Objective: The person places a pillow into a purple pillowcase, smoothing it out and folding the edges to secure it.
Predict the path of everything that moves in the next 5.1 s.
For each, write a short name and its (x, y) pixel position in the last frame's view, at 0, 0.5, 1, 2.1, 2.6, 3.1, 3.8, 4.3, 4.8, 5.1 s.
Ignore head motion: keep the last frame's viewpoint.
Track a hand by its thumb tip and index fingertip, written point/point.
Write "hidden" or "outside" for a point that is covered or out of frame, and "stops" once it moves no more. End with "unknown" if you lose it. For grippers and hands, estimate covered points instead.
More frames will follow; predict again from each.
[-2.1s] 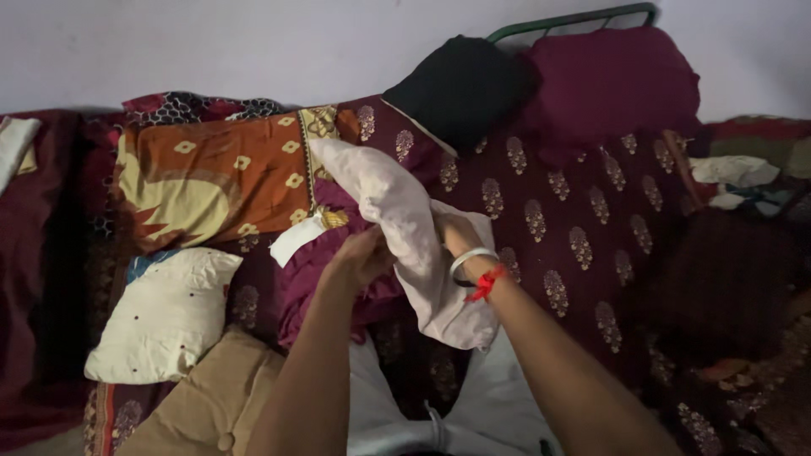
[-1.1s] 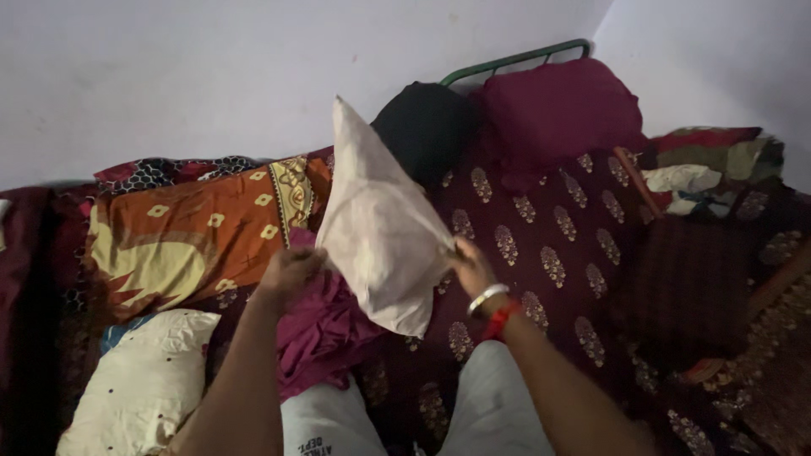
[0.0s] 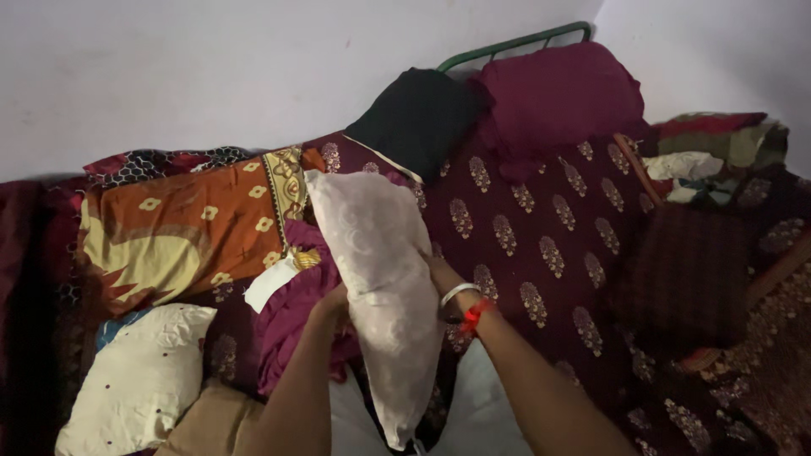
pale pink pillow: (384, 286) (363, 229) (353, 204) (402, 297) (396, 255) (395, 252) (402, 267) (398, 187) (363, 241) (346, 292)
left hand: (382, 280)/(392, 273) (282, 217)/(287, 222) (255, 176)/(271, 191) (370, 247)/(368, 285) (331, 217)/(334, 234) (325, 217)/(330, 234) (359, 207)/(368, 213) (334, 117)/(335, 139) (319, 259)/(331, 262) (236, 290)/(239, 294)
right hand: (414, 242)/(415, 248) (451, 199)/(443, 197) (448, 166)/(440, 170) (422, 248)/(412, 260) (434, 201)/(439, 221) (432, 202)/(430, 202) (425, 197)/(420, 204) (490, 124)/(481, 127) (384, 196)/(387, 193) (340, 286)/(342, 277)

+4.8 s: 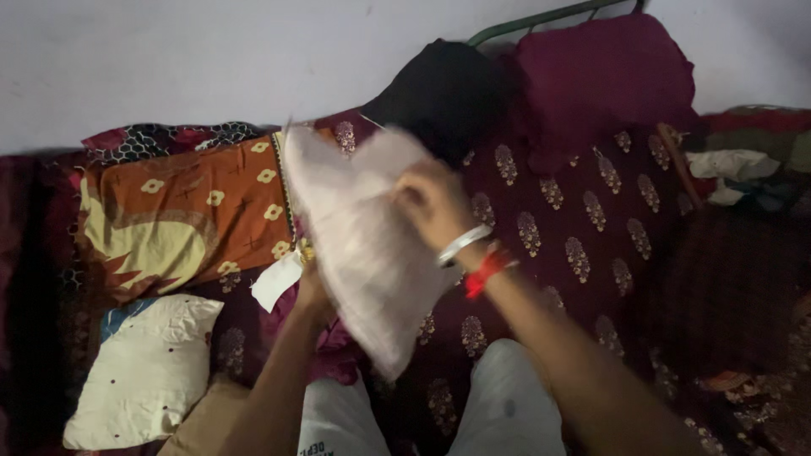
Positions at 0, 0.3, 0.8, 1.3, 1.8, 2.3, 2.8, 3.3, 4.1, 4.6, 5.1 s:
pale pink pillow: (370, 238) (349, 292) (364, 290) (365, 290) (368, 272) (367, 278) (368, 227) (387, 248) (393, 260) (422, 282) (419, 289)
left hand: (322, 250)/(335, 253) (230, 283)/(234, 286) (373, 284)/(365, 260) (346, 256)/(350, 249) (325, 230)/(321, 218) (399, 232)/(390, 229) (311, 199)/(327, 198) (364, 221)/(375, 226) (305, 249)/(312, 264) (368, 308)/(384, 316) (394, 313)/(401, 310)
right hand: (396, 195)/(400, 192) (343, 290)/(345, 279) (422, 262)/(443, 250) (432, 252)/(442, 263) (427, 224)/(436, 233) (411, 219)/(415, 224) (451, 244)/(443, 244) (407, 178)/(404, 175) (469, 220)/(471, 232) (473, 267)/(450, 272) (452, 284)/(440, 293)

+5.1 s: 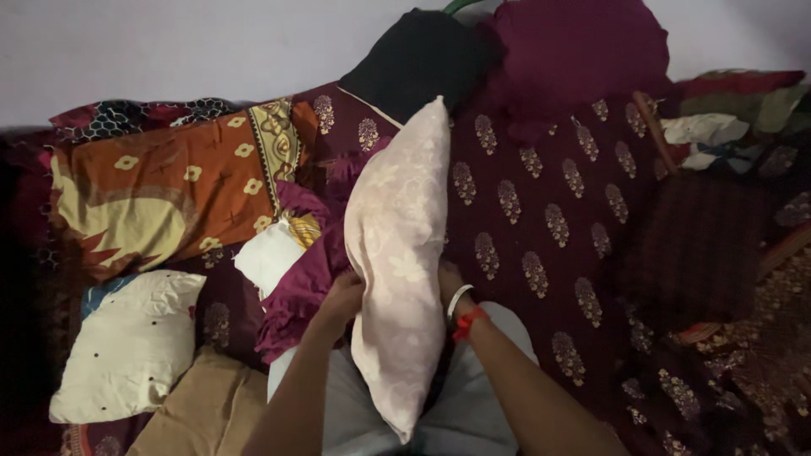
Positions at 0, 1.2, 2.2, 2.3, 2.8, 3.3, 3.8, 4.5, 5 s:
pale pink pillow: (400, 260) (391, 184) (391, 185) (391, 188) (386, 178) (380, 160) (386, 149) (382, 143) (401, 145)
left hand: (376, 281)/(383, 279) (321, 183)/(325, 191) (353, 202)/(351, 196) (352, 200)/(357, 203) (337, 180)/(343, 184) (287, 154)/(296, 164) (327, 138)/(345, 141) (356, 188)/(363, 177) (316, 133)/(319, 144)
right hand: (434, 254)/(423, 264) (469, 164)/(463, 168) (437, 193)/(434, 185) (432, 190)/(426, 183) (439, 182)/(434, 173) (476, 144)/(473, 147) (452, 118)/(447, 134) (415, 177)/(422, 162) (495, 108)/(500, 114)

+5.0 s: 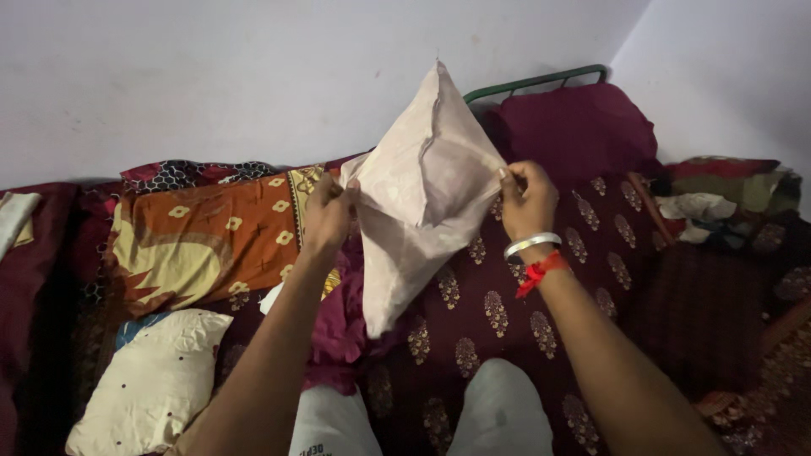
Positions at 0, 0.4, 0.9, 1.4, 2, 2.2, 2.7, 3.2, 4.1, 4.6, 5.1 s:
pale pink pillow: (421, 196) (449, 223) (416, 279) (416, 266) (411, 262) (412, 258) (404, 265) (411, 248) (406, 265) (417, 265) (414, 240)
left hand: (351, 184)/(352, 194) (365, 194)/(379, 186) (317, 287)/(313, 292) (416, 259)/(411, 229) (346, 229)/(338, 220) (343, 225)/(338, 217) (340, 227)/(333, 219) (331, 235)/(319, 224) (330, 228)/(318, 229) (349, 213)/(324, 214) (339, 239)/(317, 232)
right hand: (500, 169)/(505, 174) (470, 94)/(482, 109) (400, 308)/(393, 276) (416, 286)/(432, 258) (439, 243)/(455, 229) (377, 218)/(390, 197) (447, 232)/(454, 221) (327, 235)/(327, 225) (473, 244)/(484, 261) (501, 260)/(520, 268) (493, 212)/(505, 202)

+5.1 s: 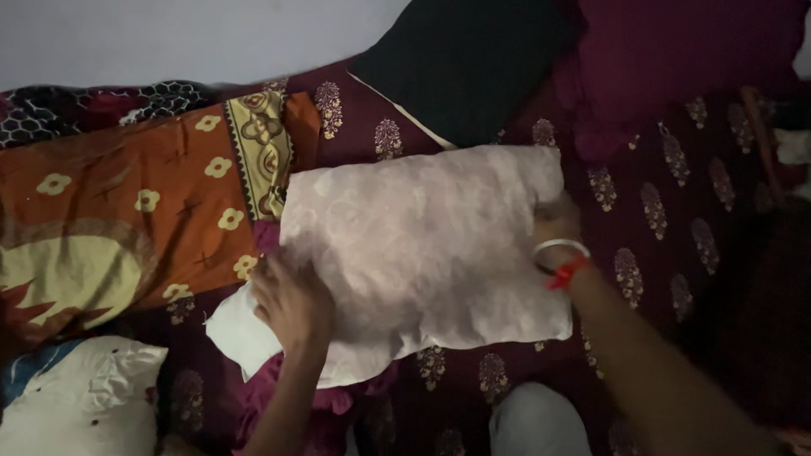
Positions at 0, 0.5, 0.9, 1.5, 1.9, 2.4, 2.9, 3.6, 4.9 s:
pale pink pillow: (424, 256) (425, 254) (425, 253) (426, 247) (418, 243) (422, 242) (415, 252) (456, 214) (452, 238)
left hand: (310, 267)/(274, 253) (373, 234)/(350, 197) (371, 231)/(350, 195) (372, 231)/(350, 194) (368, 227)/(346, 192) (373, 224)/(347, 189) (434, 362)/(432, 347) (425, 296)/(428, 289) (369, 315)/(363, 312)
right hand: (542, 204)/(560, 184) (390, 220)/(398, 173) (515, 194)/(537, 158) (415, 240)/(431, 195) (562, 249)/(593, 231) (480, 289)/(490, 260) (501, 271)/(501, 266) (509, 295)/(483, 285) (523, 313)/(529, 312)

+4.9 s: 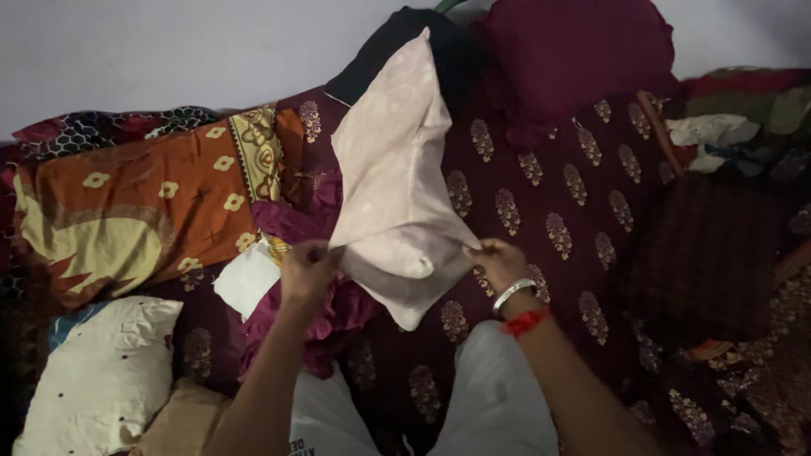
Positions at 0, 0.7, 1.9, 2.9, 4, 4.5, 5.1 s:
pale pink pillow: (399, 190) (404, 188) (392, 214) (400, 210) (393, 211) (410, 222) (416, 201)
left hand: (337, 251)/(334, 252) (352, 220)/(357, 235) (305, 261)/(301, 271) (374, 228)/(373, 227) (304, 232)/(268, 239) (339, 286)/(349, 283) (365, 270)/(370, 280)
right hand: (462, 248)/(469, 250) (441, 216)/(425, 221) (457, 245)/(459, 247) (422, 242)/(417, 233) (464, 216)/(460, 221) (434, 288)/(425, 285) (407, 271)/(405, 266)

